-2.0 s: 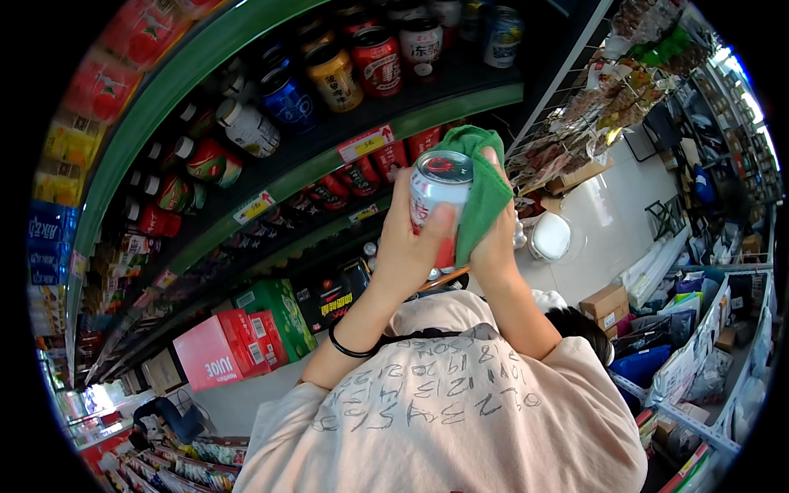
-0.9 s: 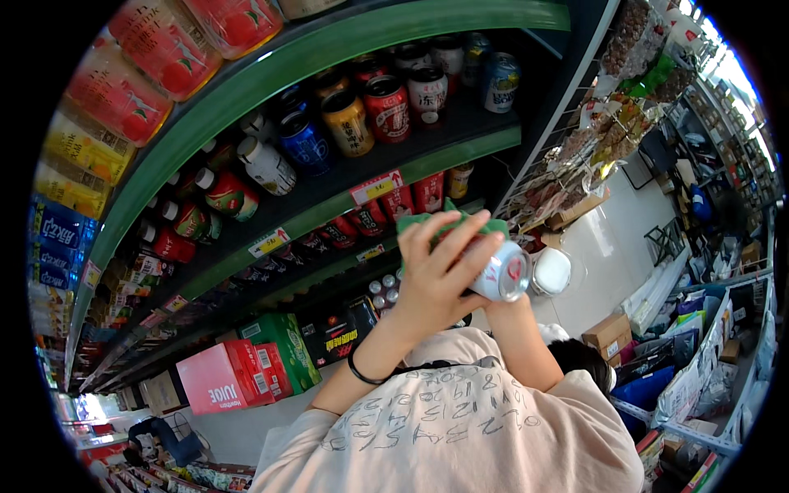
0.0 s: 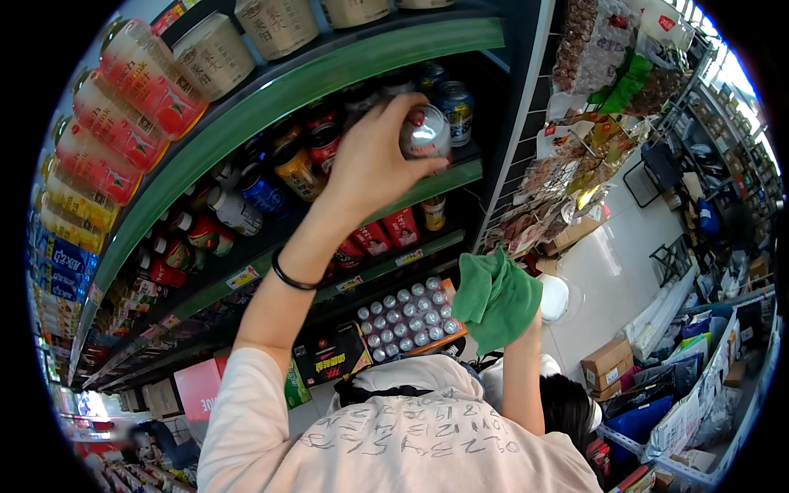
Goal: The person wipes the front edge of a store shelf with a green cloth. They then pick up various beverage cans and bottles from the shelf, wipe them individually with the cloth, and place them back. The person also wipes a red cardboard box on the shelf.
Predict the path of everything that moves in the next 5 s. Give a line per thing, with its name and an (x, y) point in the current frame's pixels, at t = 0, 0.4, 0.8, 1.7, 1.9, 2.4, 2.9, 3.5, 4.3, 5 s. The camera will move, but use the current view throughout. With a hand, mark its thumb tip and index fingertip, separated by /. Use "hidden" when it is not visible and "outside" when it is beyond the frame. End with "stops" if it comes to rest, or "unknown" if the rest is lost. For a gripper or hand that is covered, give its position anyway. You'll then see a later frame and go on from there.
green cloth: (496, 299) (507, 292) (504, 291) (493, 296) (491, 297) (525, 252) (375, 243) (396, 243) (390, 231) (398, 223)
blue lemon soda can: (455, 115) (455, 115) (455, 115) (458, 124) (461, 130) (410, 226) (401, 299) (363, 294) (357, 274) (374, 276)
left hand: (440, 165)/(425, 105) (424, 135)/(412, 85) (423, 133)/(402, 87) (444, 133)/(464, 94) (451, 148)/(466, 103) (439, 259)/(399, 188) (411, 327)/(402, 263) (389, 333)/(367, 262) (350, 294)/(350, 246) (337, 285)/(369, 275)
right hand: (522, 274)/(497, 262) (536, 271)/(504, 257) (538, 266)/(503, 254) (533, 271)/(497, 260) (528, 271)/(493, 259) (518, 289)/(517, 240) (411, 232)/(394, 234) (401, 231)/(381, 234) (381, 239)/(392, 218) (413, 217)/(398, 209)

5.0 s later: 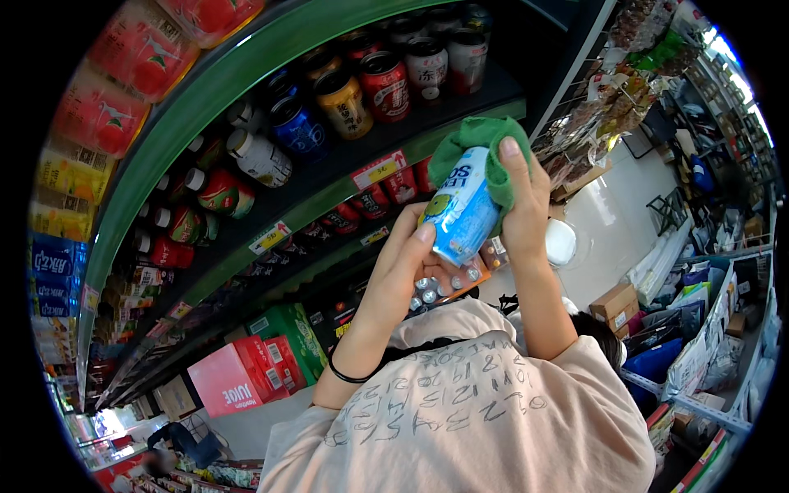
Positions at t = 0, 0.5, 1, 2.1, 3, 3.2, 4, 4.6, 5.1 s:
green cloth: (487, 150) (478, 196) (536, 80) (507, 91) (524, 230) (523, 229) (509, 239) (502, 238) (494, 239)
blue lemon soda can: (464, 207) (448, 242) (424, 232) (482, 138) (493, 60) (491, 61) (498, 57) stops
left hand: (424, 220)/(446, 210) (409, 217)/(458, 224) (371, 234)/(427, 238) (477, 167)/(443, 118) (481, 63)/(492, 33) (482, 61)/(492, 31) (476, 59)/(482, 21) (475, 52)/(448, 20) (476, 62)/(436, 37)
right hand: (508, 143)/(482, 137) (493, 208)/(490, 172) (524, 91)/(542, 71) (503, 107)/(505, 100) (528, 241)/(533, 230) (526, 242)/(532, 229) (526, 251)/(518, 237) (518, 250)/(511, 236) (514, 246)/(504, 236)

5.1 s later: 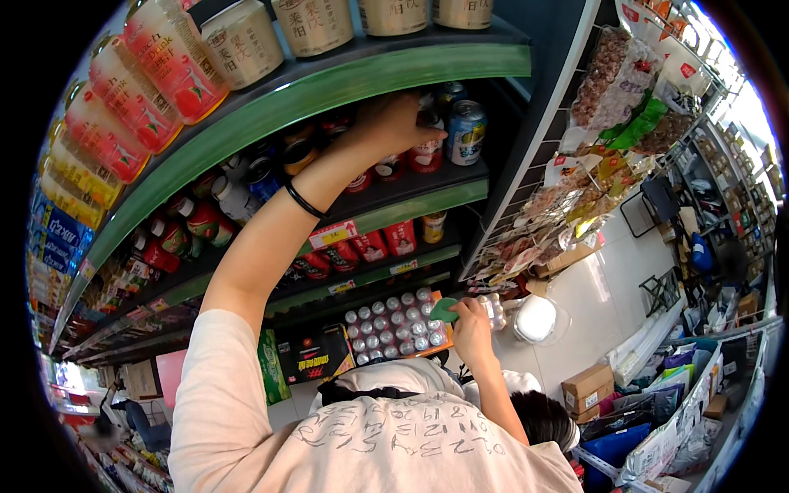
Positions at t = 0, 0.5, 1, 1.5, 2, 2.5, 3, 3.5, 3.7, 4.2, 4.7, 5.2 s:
green cloth: (444, 311) (450, 312) (451, 317) (438, 312) (484, 212) (424, 210) (294, 245) (418, 219) (453, 167) (510, 56) (292, 111) (533, 58)
left hand: (440, 138)/(409, 109) (477, 135)/(482, 100) (456, 136)/(464, 94) (424, 145)/(429, 108) (354, 312)/(358, 292) (286, 382)/(274, 361) (312, 374)/(303, 356) (330, 428)/(326, 424) (328, 425)/(324, 421) (319, 421)/(315, 419) (323, 411)/(319, 406) (328, 413)/(324, 408)
right hand: (463, 320)/(455, 309) (463, 325)/(458, 311) (465, 331)/(461, 316) (457, 320)/(449, 309) (483, 220)/(495, 200) (398, 234)/(413, 205) (302, 287)/(281, 259) (425, 232)/(430, 210) (467, 171)/(488, 151) (486, 91)/(501, 50) (287, 158)/(265, 124) (523, 102)/(522, 57)

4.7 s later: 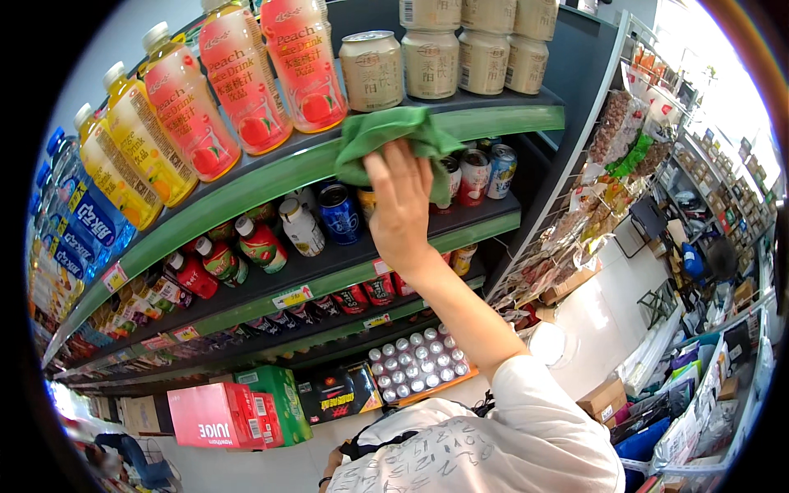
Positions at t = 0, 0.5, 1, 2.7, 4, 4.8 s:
green cloth: (394, 142) (560, 112) (557, 113) (131, 267) (265, 380) (213, 414)
left hand: (351, 450)/(345, 445) (356, 451)/(351, 446) (367, 438)/(361, 433) (316, 479)/(317, 478) (234, 411)/(265, 392) (194, 412)/(195, 401)
right hand: (381, 183)/(374, 148) (551, 145)/(554, 112) (533, 143)/(550, 116) (142, 288)/(122, 279) (277, 338)/(249, 352) (215, 392)/(220, 394)

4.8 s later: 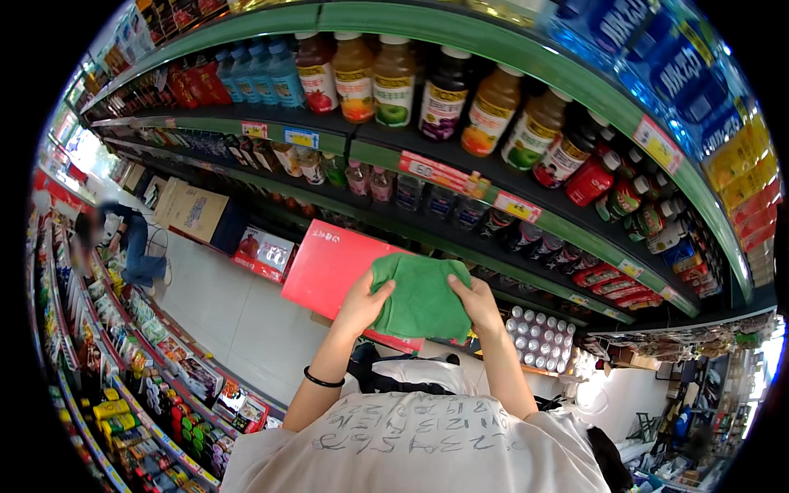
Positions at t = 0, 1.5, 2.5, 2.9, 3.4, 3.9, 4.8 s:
green cloth: (420, 297) (338, 290) (304, 287) (311, 294) (281, 283) (247, 317) (188, 256)
small water bottle with blue label: (285, 76) (285, 76) (285, 76) (285, 76) (285, 76) (285, 76) (302, 78)
left hand: (395, 281)/(395, 265) (358, 288)/(368, 273) (324, 279)/(325, 277) (330, 287)/(332, 280) (303, 277)/(303, 266) (257, 307)/(267, 299) (183, 243)/(197, 233)
right hand: (452, 275)/(442, 277) (380, 232)/(387, 220) (370, 302)/(379, 307) (372, 292)/(379, 300) (377, 323)/(385, 327) (382, 309)/(387, 318) (295, 52)/(315, 33)

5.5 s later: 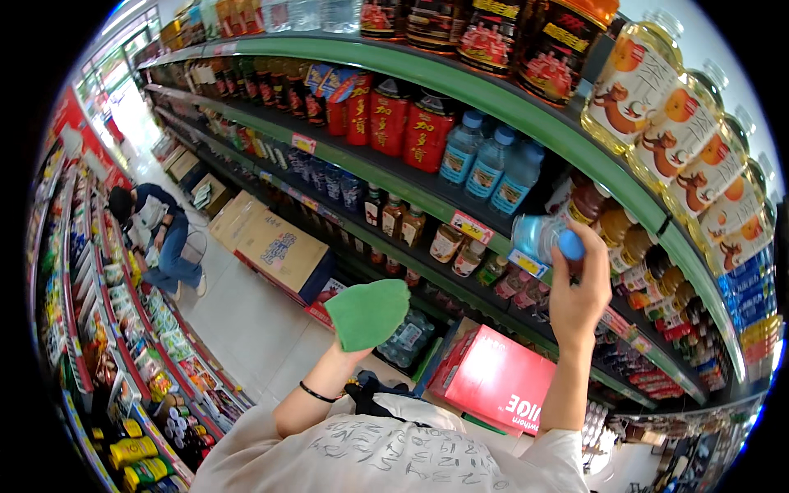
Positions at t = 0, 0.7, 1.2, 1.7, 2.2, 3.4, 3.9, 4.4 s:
green cloth: (367, 313) (419, 324) (391, 276) (413, 268) (444, 292) (448, 254) (453, 269) (442, 280)
small water bottle with blue label: (542, 239) (442, 331) (406, 268) (436, 291) (439, 311) (444, 293) (437, 296) (443, 319)
left hand: (366, 294)/(391, 285) (419, 360)/(429, 333) (401, 258)/(421, 268) (423, 243)/(456, 262) (462, 287)/(468, 283) (470, 234)/(472, 237) (433, 227)/(463, 243) (451, 238)/(473, 257)
right hand: (559, 249)/(574, 225) (449, 282)/(463, 275) (397, 299)/(429, 283) (419, 314)/(457, 304) (406, 331)/(452, 315) (423, 303)/(458, 284) (450, 333)/(413, 308) (420, 337)/(439, 319)

